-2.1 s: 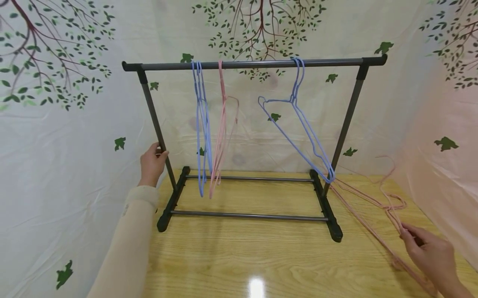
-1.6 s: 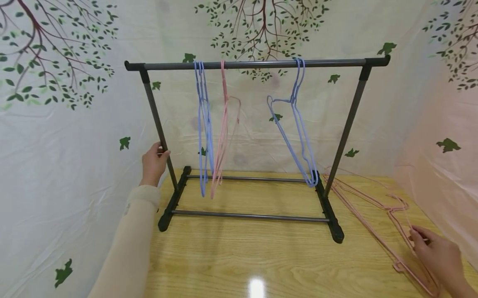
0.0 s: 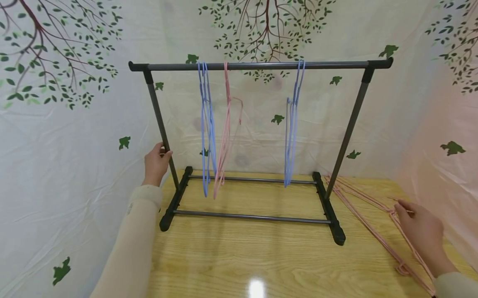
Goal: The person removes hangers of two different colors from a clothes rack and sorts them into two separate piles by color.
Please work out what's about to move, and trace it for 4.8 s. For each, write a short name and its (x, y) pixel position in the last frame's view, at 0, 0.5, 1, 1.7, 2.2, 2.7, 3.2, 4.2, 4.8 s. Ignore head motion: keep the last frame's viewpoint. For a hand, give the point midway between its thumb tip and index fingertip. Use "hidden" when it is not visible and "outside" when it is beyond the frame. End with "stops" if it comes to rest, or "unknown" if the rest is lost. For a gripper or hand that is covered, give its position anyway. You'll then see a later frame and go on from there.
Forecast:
pink wire hanger: (226, 137) (226, 137) (226, 137) (226, 137) (226, 136) (232, 134) (243, 134) (248, 134) (263, 133)
right hand: (398, 204) (381, 175) (345, 136) (249, 114) (225, 129) (230, 133) (243, 131) (250, 131) (270, 136)

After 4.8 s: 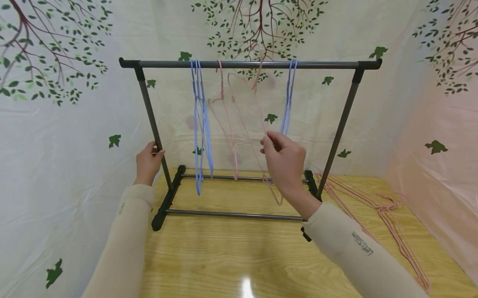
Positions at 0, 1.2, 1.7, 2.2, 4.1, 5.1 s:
pink wire hanger: (256, 132) (287, 136) (303, 139) (343, 132) hidden (387, 223)
right hand: (264, 135) (314, 171) (335, 176) (365, 175) unknown

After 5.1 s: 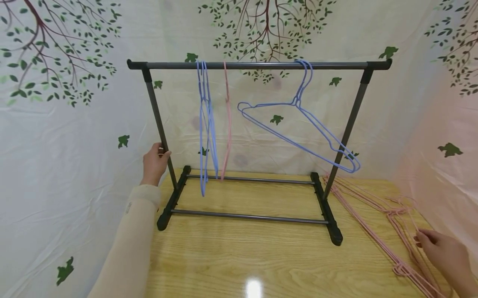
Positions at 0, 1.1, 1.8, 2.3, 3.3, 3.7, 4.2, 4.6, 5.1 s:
pink wire hanger: (396, 228) (383, 227) stops
pink wire hanger: (229, 127) (229, 127) (229, 127) (229, 127) (229, 128) (229, 127) (237, 126) (245, 118) (256, 116)
right hand: (418, 231) (421, 198) (401, 140) (339, 119) (231, 133) (227, 133) (243, 128) (248, 123) (260, 128)

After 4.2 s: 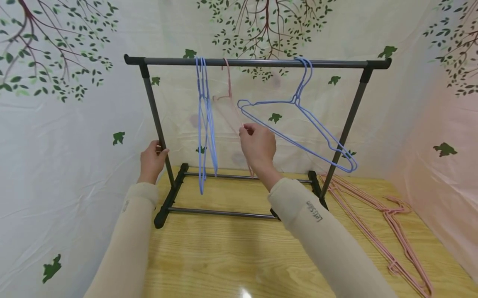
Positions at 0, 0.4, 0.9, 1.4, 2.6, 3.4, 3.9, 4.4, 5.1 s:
pink wire hanger: (235, 124) (244, 116) (255, 114) (262, 131) (300, 143) (359, 132) (396, 130) (433, 137) (412, 197)
right hand: (242, 127) (248, 121) (259, 127) (273, 147) (323, 171) (374, 171) (407, 171) (437, 177) (417, 206)

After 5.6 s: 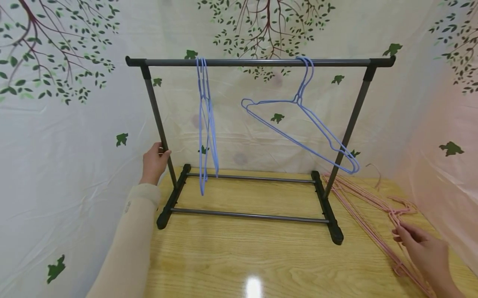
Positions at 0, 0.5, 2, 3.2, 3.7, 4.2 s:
left hand: (168, 147) (169, 147) (169, 148) (168, 147) (163, 139) (177, 125)
right hand: (396, 226) (400, 230) (406, 207) (356, 107) (352, 108) (352, 109)

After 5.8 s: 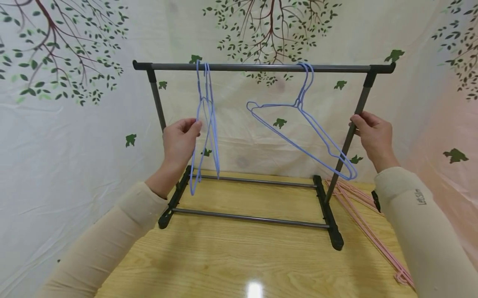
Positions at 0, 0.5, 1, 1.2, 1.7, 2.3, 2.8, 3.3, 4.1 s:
blue wire hanger: (200, 132) (197, 129) (195, 129) (194, 130) (192, 131) (190, 131) (186, 131) (179, 144) (186, 153)
left hand: (201, 121) (195, 118) (192, 119) (190, 120) (189, 123) (188, 124) (184, 130) (172, 147) (171, 173)

